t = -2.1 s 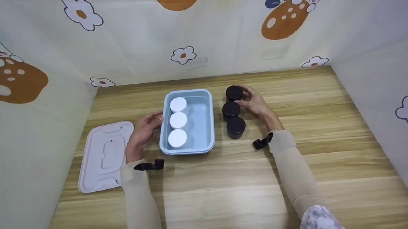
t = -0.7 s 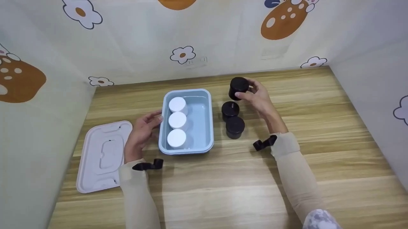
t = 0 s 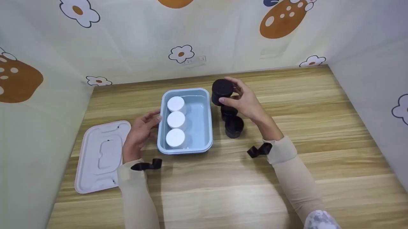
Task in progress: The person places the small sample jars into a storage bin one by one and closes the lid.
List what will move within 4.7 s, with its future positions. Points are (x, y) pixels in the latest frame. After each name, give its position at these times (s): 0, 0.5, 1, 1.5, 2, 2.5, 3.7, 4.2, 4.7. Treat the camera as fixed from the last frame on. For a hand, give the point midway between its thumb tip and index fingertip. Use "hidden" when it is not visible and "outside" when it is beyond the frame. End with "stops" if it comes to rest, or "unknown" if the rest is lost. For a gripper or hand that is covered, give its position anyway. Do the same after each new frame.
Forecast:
small black jar: (222, 91) (209, 94) (201, 95) (194, 96) (193, 99) (192, 103) (196, 106) stops
right hand: (220, 91) (207, 94) (197, 96) (191, 98) (190, 101) (190, 106) (194, 105) (198, 102) (210, 101)

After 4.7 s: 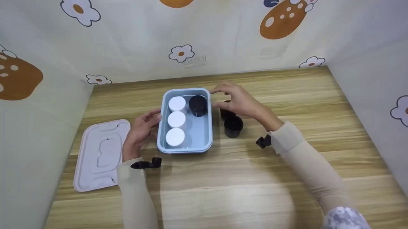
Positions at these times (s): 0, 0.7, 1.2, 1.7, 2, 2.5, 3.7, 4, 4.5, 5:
small black jar: (226, 112) (226, 112) (226, 112) (229, 111) (229, 110) (230, 107) (220, 101) (214, 102) (203, 104) (196, 108)
right hand: (209, 101) (228, 99) (234, 106) (229, 110) (226, 110) (227, 109) (218, 102) (212, 101) (201, 103) (192, 110)

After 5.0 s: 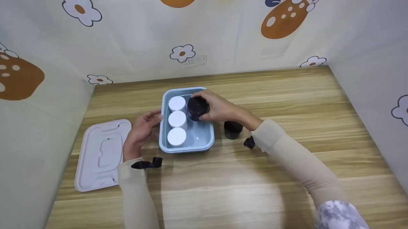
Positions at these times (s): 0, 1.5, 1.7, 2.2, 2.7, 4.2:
small black jar: (198, 108) (196, 120) stops
right hand: (193, 110) (194, 122) (193, 121) (200, 116) (211, 117) (230, 127)

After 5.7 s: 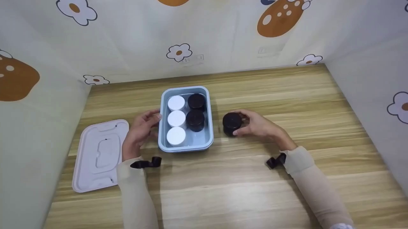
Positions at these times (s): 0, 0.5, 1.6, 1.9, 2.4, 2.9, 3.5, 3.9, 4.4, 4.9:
small black jar: (232, 123) (230, 120) (214, 119) (206, 119) (199, 125) (195, 131) (195, 135) stops
left hand: (159, 114) (159, 114) (159, 114) (159, 114) (159, 114) (159, 114) (159, 115) (159, 115) (155, 114) (137, 121)
right hand: (229, 126) (227, 122) (209, 119) (202, 122) (193, 128) (190, 135) (191, 136) (191, 132) (191, 128) (194, 125)

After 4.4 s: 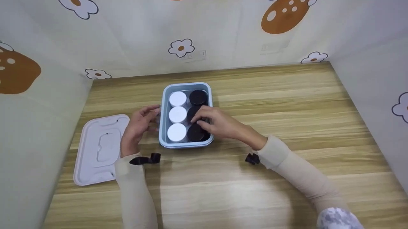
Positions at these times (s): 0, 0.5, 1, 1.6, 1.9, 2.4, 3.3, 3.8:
white plastic bin lid: (104, 149) (104, 149) (104, 149) (104, 149) (105, 149) (106, 148) (111, 144) (108, 128)
left hand: (156, 110) (138, 117) (106, 134) (77, 148) (73, 153) (76, 158) (79, 156) (72, 140)
right hand: (192, 124) (195, 122) (176, 127) (145, 153) (134, 164) (134, 157) (134, 157) (138, 146)

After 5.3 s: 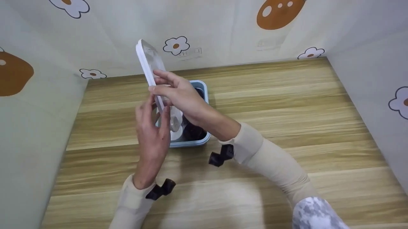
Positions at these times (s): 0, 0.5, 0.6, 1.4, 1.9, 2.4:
white plastic bin lid: (156, 80) (174, 85) (175, 86) (177, 95) (182, 110) (182, 113)
left hand: (158, 100) (172, 99) (166, 97) (148, 102) (155, 109) (156, 113)
right hand: (149, 81) (170, 77) (173, 76) (196, 81) (202, 98) (202, 98)

